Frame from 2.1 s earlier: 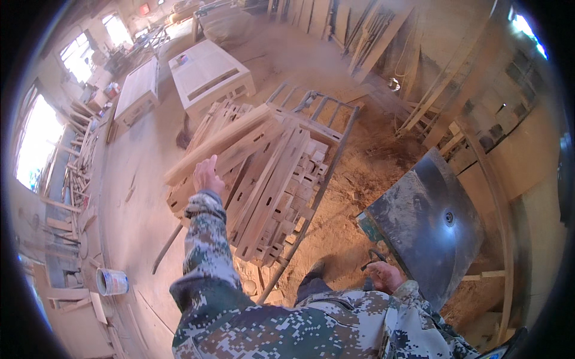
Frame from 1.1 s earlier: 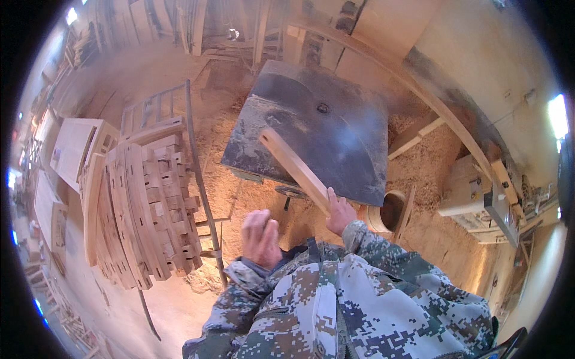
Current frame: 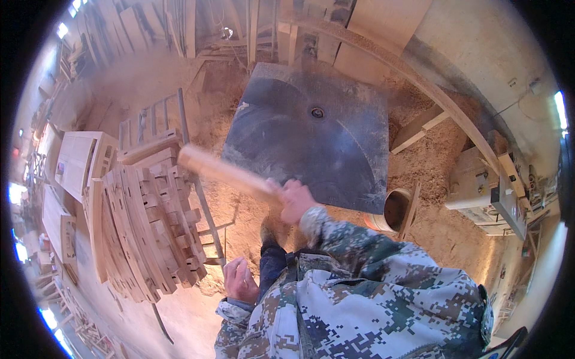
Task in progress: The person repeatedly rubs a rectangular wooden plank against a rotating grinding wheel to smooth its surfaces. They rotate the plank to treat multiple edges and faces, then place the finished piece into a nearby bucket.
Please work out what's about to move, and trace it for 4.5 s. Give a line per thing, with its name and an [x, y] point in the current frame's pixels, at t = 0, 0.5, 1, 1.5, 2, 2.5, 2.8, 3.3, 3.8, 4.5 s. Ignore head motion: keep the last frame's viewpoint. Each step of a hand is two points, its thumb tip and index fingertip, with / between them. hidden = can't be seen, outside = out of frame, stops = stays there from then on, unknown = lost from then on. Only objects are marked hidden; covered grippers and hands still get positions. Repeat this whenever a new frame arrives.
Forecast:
wooden plank with mortise slots: [239, 180] [284, 175] [292, 167] [326, 197] [318, 178] [320, 179] [320, 185] [355, 185] [347, 180] [347, 164]
left hand: [248, 269]/[246, 261] [275, 226]/[270, 216] [312, 180]/[304, 170] [344, 214]/[352, 202] [315, 192]/[322, 176] [288, 157]/[290, 146] [265, 138]/[263, 129] [297, 178]/[308, 169] [332, 181]/[344, 172] [354, 148]/[349, 147]
right hand: [287, 209]/[273, 183] [315, 214]/[302, 199] [315, 234]/[316, 203] [367, 227]/[375, 204] [345, 207]/[350, 195] [329, 203]/[337, 182] [329, 203]/[337, 182] [355, 205]/[371, 192] [349, 212]/[361, 193] [352, 193]/[362, 177]

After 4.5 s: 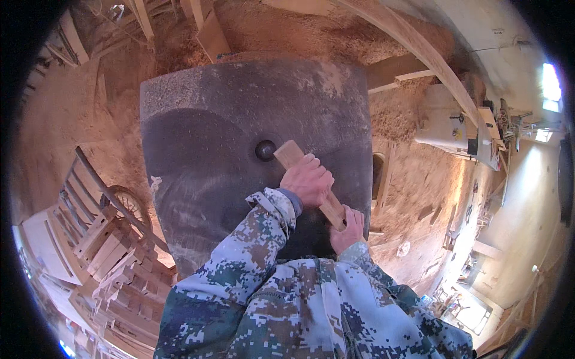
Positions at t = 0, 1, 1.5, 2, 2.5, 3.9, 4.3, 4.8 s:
wooden plank with mortise slots: [323, 197] [308, 210] [320, 203] [317, 203] [309, 213] [308, 214] [319, 203] [316, 206]
left hand: [330, 184]/[324, 183] [311, 194]/[307, 193] [322, 193]/[321, 187] [318, 191]/[316, 189] [309, 199]/[311, 194] [310, 202]/[309, 196] [324, 189]/[321, 188] [319, 191]/[314, 191]
right hand: [333, 225]/[343, 205] [320, 235]/[329, 214] [332, 234]/[339, 216] [330, 230]/[335, 216] [323, 239]/[329, 220] [323, 243]/[330, 221] [331, 233]/[339, 218] [330, 231]/[335, 218]

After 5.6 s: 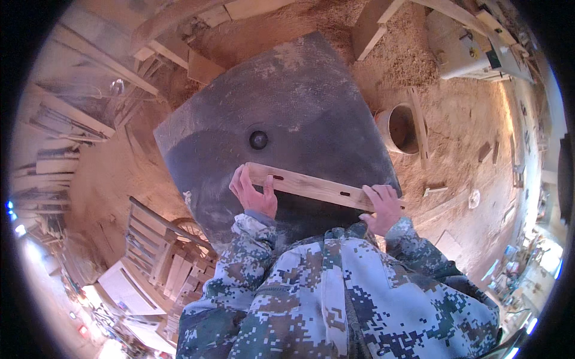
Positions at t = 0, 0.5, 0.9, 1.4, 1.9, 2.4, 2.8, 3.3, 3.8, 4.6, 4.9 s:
wooden plank with mortise slots: [322, 189] [322, 196] [318, 192] [305, 181] [265, 166] [236, 175] [216, 198] [259, 194] [323, 199] [314, 199] [312, 196]
left hand: [267, 179]/[246, 166] [257, 164]/[246, 156] [255, 161]/[244, 151] [231, 158]/[214, 148] [184, 156]/[172, 153] [154, 181]/[151, 190] [163, 216]/[162, 218] [183, 184]/[181, 186] [248, 168]/[242, 161] [241, 170]/[233, 161] [236, 172]/[225, 163]
right hand: [366, 218]/[366, 191] [377, 235]/[381, 215] [376, 236]/[379, 213] [370, 215]/[376, 191] [353, 173]/[345, 152] [300, 161]/[286, 142] [253, 176]/[242, 164] [335, 210]/[324, 192] [383, 235]/[386, 217] [384, 239]/[383, 218] [390, 232]/[386, 212]

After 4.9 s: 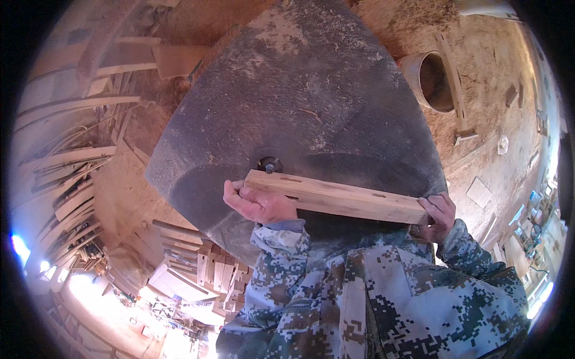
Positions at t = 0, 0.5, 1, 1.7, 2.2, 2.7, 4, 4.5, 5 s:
wooden plank with mortise slots: [336, 198] [336, 196] [335, 194] [328, 196] [322, 198] [316, 200] [290, 210] [288, 214] [286, 214]
left hand: [241, 191]/[226, 181] [237, 197]/[223, 188] [234, 199]/[222, 190] [234, 185]/[214, 192] [227, 187]/[208, 194] [217, 194]/[198, 201] [194, 223]/[184, 228] [193, 230]/[185, 234] [192, 231]/[184, 235]
right hand: [426, 218]/[422, 199] [430, 209]/[425, 190] [430, 204]/[426, 183] [421, 207]/[419, 182] [421, 207]/[417, 182] [417, 200]/[418, 180] [397, 176]/[387, 158] [385, 175]/[377, 156] [391, 168]/[384, 149]

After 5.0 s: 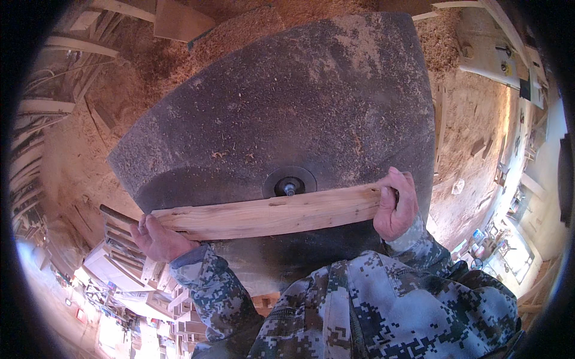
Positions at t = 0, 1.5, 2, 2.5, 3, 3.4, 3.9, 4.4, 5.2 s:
wooden plank with mortise slots: [270, 216] [259, 233] [262, 235] [252, 224] hidden [385, 144] [326, 166] [317, 179] [318, 177]
left hand: [146, 218]/[135, 221] [145, 255]/[138, 258] [151, 261]/[143, 267] [152, 250]/[139, 250] unknown
right hand: [386, 187]/[391, 169] [343, 200]/[338, 195] [338, 202]/[327, 198] [337, 186]/[330, 181] [354, 187]/[370, 97] [428, 153]/[425, 141] [387, 194]/[399, 176] [381, 209]/[390, 190] [381, 217]/[391, 202]

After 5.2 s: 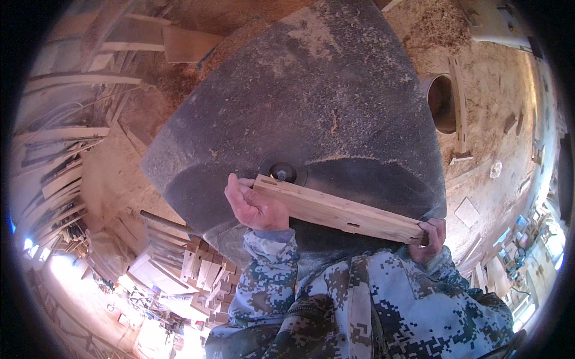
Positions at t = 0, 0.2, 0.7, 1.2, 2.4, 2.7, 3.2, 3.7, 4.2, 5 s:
wooden plank with mortise slots: [340, 214] [340, 214] [337, 214] [334, 209] [296, 224] [302, 229] [302, 232] stops
left hand: [240, 189]/[232, 172] [240, 187]/[230, 171] [228, 191]/[215, 176] [207, 197]/[196, 184] [195, 246]/[190, 241] [206, 259]/[208, 252] [216, 265]/[222, 260] [225, 268]/[229, 263] [229, 271]/[229, 266] [228, 275]/[226, 270]
right hand: [413, 238]/[422, 224] [412, 241]/[422, 225] [414, 238]/[423, 222] [416, 222]/[426, 204] [382, 183]/[372, 168] [377, 180]/[361, 167] [370, 180]/[348, 166] [367, 187]/[350, 179] [367, 179]/[353, 176] [357, 189]/[342, 185]

